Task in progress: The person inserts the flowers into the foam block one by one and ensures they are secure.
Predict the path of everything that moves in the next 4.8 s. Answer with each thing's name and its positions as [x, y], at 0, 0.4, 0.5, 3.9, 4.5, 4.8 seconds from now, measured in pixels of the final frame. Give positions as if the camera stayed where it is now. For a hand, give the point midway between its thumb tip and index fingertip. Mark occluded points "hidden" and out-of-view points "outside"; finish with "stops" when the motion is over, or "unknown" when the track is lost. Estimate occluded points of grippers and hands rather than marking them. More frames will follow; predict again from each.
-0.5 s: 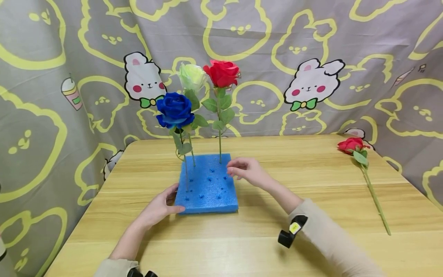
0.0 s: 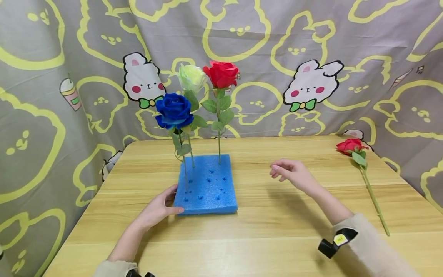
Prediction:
red artificial rose with long green stem: [361, 168] [361, 168] [361, 168] [358, 154] [356, 137] [347, 131]
right hand: [273, 168] [308, 166] [318, 166] [361, 178] [344, 168] [336, 164]

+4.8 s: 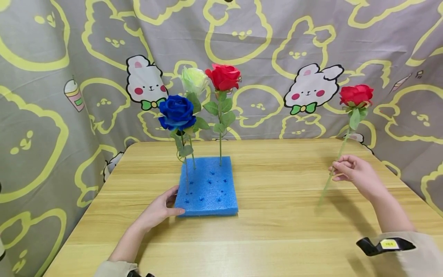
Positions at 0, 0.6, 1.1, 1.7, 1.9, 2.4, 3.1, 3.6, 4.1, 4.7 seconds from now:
red artificial rose with long green stem: [347, 134] [327, 127] [315, 120] [279, 117] [262, 118] [242, 122] [228, 129] [225, 134] [225, 135] hidden
right hand: [336, 166] [315, 163] [300, 160] [266, 159] [252, 161] [233, 163] [224, 170] [223, 174] [223, 176] unknown

